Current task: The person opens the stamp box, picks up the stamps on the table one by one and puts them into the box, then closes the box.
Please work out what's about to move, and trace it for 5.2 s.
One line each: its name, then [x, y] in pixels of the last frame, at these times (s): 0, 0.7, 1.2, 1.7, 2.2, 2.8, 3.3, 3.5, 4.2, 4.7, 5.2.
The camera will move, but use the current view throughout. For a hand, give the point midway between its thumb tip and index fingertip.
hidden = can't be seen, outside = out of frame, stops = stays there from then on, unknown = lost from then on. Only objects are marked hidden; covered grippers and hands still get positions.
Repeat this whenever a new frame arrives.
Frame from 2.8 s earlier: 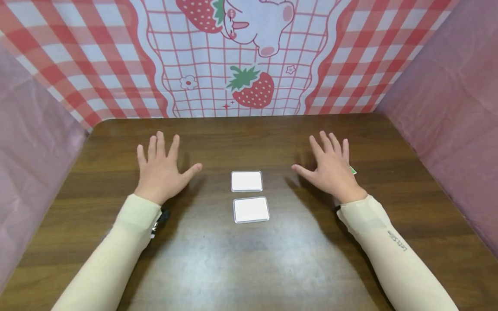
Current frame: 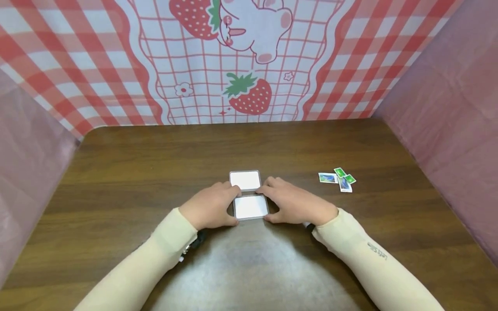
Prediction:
white stamp box base: [251, 207] [250, 204] [250, 204] [250, 202] [251, 197] [251, 198] stops

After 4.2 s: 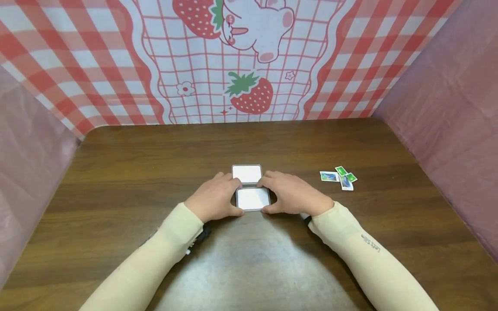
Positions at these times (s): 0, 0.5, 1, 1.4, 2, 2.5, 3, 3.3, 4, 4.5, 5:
clear plastic box lid: [253, 199] [253, 199] [253, 199] [254, 200] [253, 198] [253, 196] [261, 184] [267, 171] [274, 164] [285, 157] [302, 152]
right hand: [264, 199] [264, 200] [265, 201] [266, 200] [266, 201] [266, 199] [273, 185] [279, 177] [287, 168] [298, 165] [315, 158]

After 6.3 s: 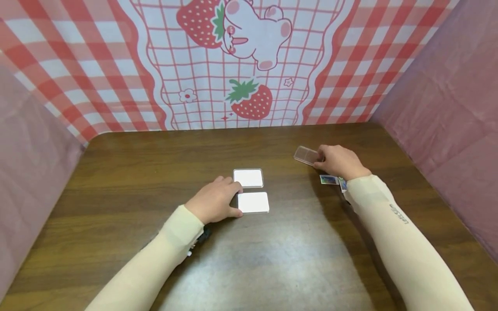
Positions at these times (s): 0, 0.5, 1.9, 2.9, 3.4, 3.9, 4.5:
left hand: [247, 204] [246, 204] [246, 204] [240, 183] [239, 181] [243, 180] [249, 179]
right hand: [320, 163] [320, 165] [287, 174] [290, 173] stops

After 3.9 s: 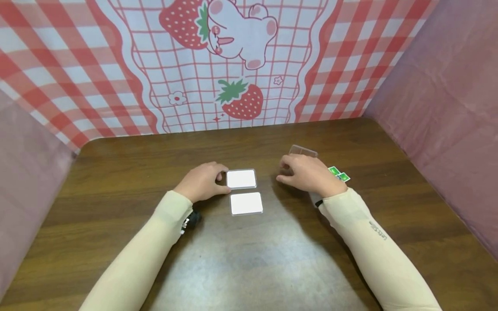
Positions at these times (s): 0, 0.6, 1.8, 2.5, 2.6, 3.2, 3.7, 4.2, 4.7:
right hand: [284, 174] [283, 175] [259, 177] [258, 178] [258, 178] [258, 179] stops

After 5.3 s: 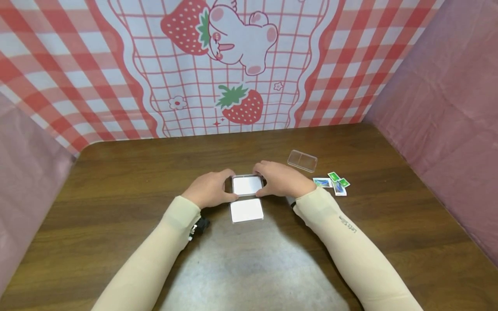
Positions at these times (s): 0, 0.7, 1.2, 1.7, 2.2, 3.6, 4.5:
clear plastic box lid: [247, 185] [249, 183] [253, 172] [254, 165] [258, 161] [260, 154] [262, 155]
right hand: [260, 186] [261, 184] [264, 175] [267, 167] [270, 163] [272, 155] [277, 157]

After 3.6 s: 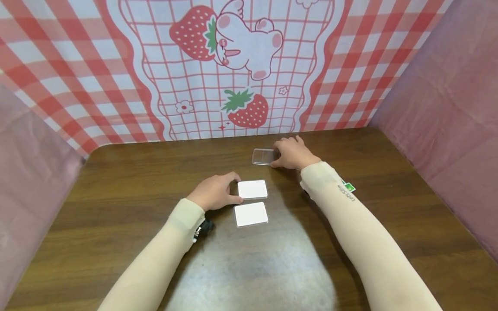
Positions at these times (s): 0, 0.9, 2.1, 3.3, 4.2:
white stamp box base: [252, 189] [253, 189] [249, 179] stops
left hand: [247, 190] [247, 190] [244, 181] [245, 213] [245, 213]
right hand: [277, 158] [282, 160] [284, 168] [322, 176] [329, 186]

